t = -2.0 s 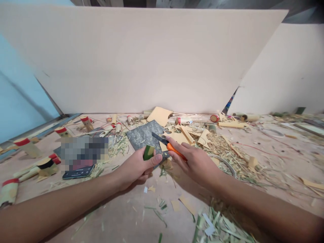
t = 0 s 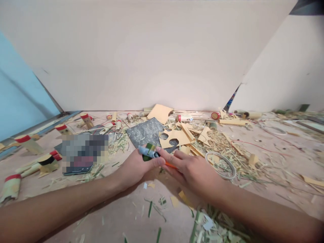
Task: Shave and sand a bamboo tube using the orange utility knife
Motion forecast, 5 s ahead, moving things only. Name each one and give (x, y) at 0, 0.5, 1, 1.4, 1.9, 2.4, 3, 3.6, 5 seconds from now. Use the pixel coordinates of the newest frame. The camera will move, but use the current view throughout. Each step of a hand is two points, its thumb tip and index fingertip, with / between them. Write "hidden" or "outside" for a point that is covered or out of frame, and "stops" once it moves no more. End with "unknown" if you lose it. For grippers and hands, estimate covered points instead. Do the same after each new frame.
orange utility knife: (160, 159) (166, 150) (163, 160) (171, 143) (163, 159) (162, 156) (163, 161) (172, 143) (171, 143)
left hand: (166, 157)/(160, 157) (165, 155)/(155, 155) (167, 159)/(160, 154) (162, 147)/(154, 154) (166, 160)/(157, 155) (165, 154)/(156, 158) (165, 159)/(157, 155) (164, 151)/(156, 156) (164, 149)/(157, 154)
right hand: (166, 162)/(159, 146) (168, 157)/(162, 140) (166, 167)/(157, 150) (171, 148)/(168, 135) (166, 166)/(157, 149) (168, 159)/(162, 143) (167, 166)/(157, 150) (173, 148)/(170, 135) (171, 148)/(168, 136)

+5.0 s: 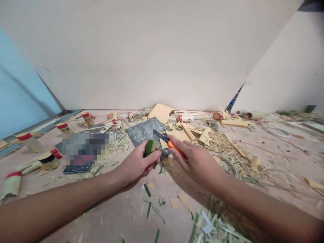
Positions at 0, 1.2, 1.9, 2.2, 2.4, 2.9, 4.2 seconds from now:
green bamboo tube: (150, 149) (122, 199) (118, 200) (115, 209) (112, 207) (118, 208) (114, 209)
orange utility knife: (171, 144) (155, 178) (141, 207) (142, 204) (157, 163) (148, 192) (141, 203)
left hand: (163, 150)/(156, 155) (140, 205)/(136, 185) (142, 208)/(141, 202) (141, 202)/(133, 204) (137, 196)/(126, 211) (139, 205)/(135, 200) (139, 205)/(131, 205)
right hand: (171, 149)/(168, 137) (156, 195)/(155, 177) (142, 229)/(135, 185) (140, 225)/(137, 182) (153, 178)/(155, 155) (151, 207)/(143, 173) (140, 221)/(136, 181)

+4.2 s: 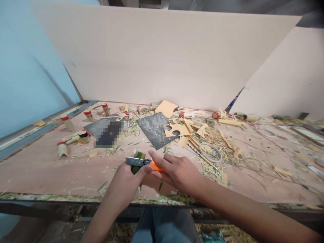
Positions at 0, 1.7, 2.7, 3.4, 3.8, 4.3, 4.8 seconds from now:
orange utility knife: (152, 165) (168, 144) (162, 146) (153, 164) (160, 152) (154, 167) (160, 153)
left hand: (153, 163)/(146, 166) (151, 157)/(143, 168) (151, 158)/(145, 169) (152, 164)/(140, 176) (150, 158)/(149, 162) (157, 170)/(148, 166) (150, 157)/(145, 168)
right hand: (152, 173)/(149, 153) (165, 147)/(166, 135) (161, 149)/(162, 136) (153, 170)/(150, 150) (159, 160)/(156, 144) (155, 175)/(149, 156) (158, 159)/(158, 143)

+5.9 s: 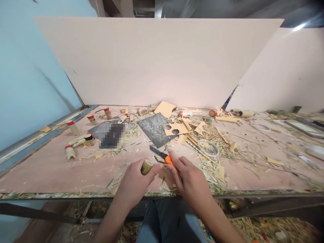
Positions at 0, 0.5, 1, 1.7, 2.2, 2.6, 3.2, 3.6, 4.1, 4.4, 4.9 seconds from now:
orange utility knife: (168, 159) (161, 169) (168, 160) (165, 170) (164, 170) (167, 162) (170, 164) (164, 173) (165, 170) (170, 163) (164, 172)
left hand: (160, 163)/(150, 173) (162, 168)/(154, 167) (158, 160)/(148, 172) (159, 166)/(152, 171) (161, 167)/(156, 165) (159, 163)/(151, 172) (159, 167)/(154, 161) (163, 168)/(156, 165) (157, 167)/(150, 171) (158, 163)/(150, 167) (162, 170)/(155, 166)
right hand: (169, 166)/(166, 151) (164, 174)/(158, 159) (172, 165)/(170, 151) (167, 172)/(163, 157) (167, 176)/(161, 160) (170, 168)/(168, 153) (172, 170)/(167, 154) (165, 178)/(159, 162) (167, 174)/(162, 158) (171, 169)/(168, 153) (166, 177)/(160, 160)

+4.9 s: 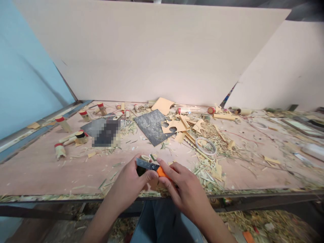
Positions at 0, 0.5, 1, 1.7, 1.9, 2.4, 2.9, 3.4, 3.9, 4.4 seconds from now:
green bamboo tube: (142, 169) (142, 166) (141, 171) (145, 163) (143, 163) (145, 164) (143, 167) (145, 164) stops
orange utility knife: (160, 171) (165, 164) (161, 172) (168, 161) (168, 161) (168, 162) (162, 168) (159, 174) (167, 158) (167, 162)
left hand: (158, 170)/(151, 165) (154, 163)/(145, 170) (157, 169)/(150, 170) (152, 160)/(154, 155) (150, 161)/(150, 153) (152, 163)/(153, 163) (158, 170)/(153, 165) (161, 173)/(155, 166) (154, 162)/(148, 171) (156, 166)/(152, 162)
right hand: (163, 177)/(157, 159) (167, 169)/(164, 153) (161, 178)/(157, 160) (169, 166)/(167, 150) (170, 166)/(168, 151) (169, 167)/(167, 152) (163, 176)/(159, 158) (160, 180)/(155, 162) (168, 164)/(168, 149) (167, 168)/(162, 151)

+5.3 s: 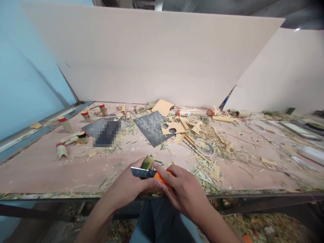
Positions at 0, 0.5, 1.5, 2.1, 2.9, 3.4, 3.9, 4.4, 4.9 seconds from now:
green bamboo tube: (147, 165) (145, 164) (143, 163) (150, 163) (154, 161) (158, 132) (154, 138) stops
orange utility knife: (158, 176) (173, 156) (170, 157) (170, 158) (164, 149) (170, 127) (165, 139) (163, 147) (163, 146)
left hand: (163, 180)/(157, 171) (157, 163)/(151, 166) (155, 160)/(148, 170) (154, 164)/(153, 160) (165, 164)/(163, 160) (166, 135)/(162, 140) (164, 138)/(159, 145) (165, 147)/(159, 141) (166, 146)/(162, 141)
right hand: (160, 183)/(154, 165) (172, 161)/(173, 146) (170, 162)/(171, 148) (170, 163)/(171, 149) (157, 154)/(156, 153) (169, 129)/(170, 134) (168, 142)/(161, 133) (164, 150)/(156, 141) (164, 151)/(157, 141)

